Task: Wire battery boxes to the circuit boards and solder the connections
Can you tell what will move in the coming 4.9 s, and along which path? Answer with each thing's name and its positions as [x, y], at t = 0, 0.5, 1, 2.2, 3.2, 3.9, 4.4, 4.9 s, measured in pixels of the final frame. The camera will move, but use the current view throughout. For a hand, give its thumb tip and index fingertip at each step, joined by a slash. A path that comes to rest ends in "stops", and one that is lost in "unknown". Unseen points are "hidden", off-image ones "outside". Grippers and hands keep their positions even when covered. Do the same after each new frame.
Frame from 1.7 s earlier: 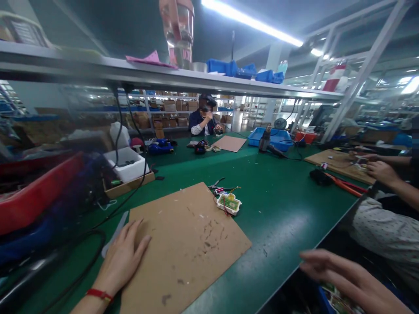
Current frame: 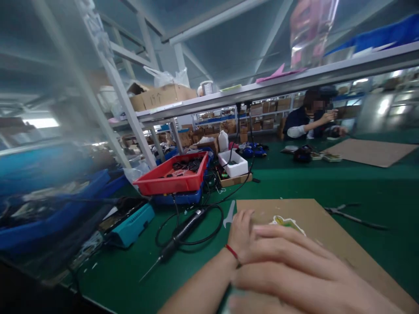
green circuit board in white shell with wired battery: [287, 225] [287, 225] [287, 225] [287, 225] [287, 225] [310, 247] [308, 250] [302, 247]
left hand: [253, 227]/[255, 211] [258, 227]/[256, 212] [253, 226]/[256, 211] [252, 226]/[255, 214] [253, 225]/[254, 216] [308, 230]/[314, 233] [299, 227]/[303, 233] [303, 224]/[304, 229]

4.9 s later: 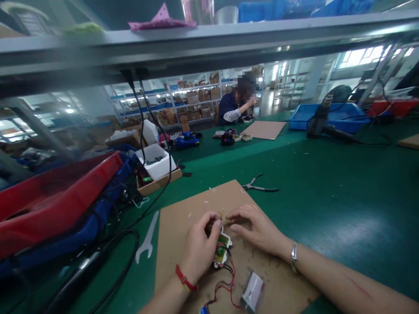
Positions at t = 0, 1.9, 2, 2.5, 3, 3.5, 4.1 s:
green circuit board in white shell with wired battery: [221, 249] hidden [229, 257] [225, 259] stops

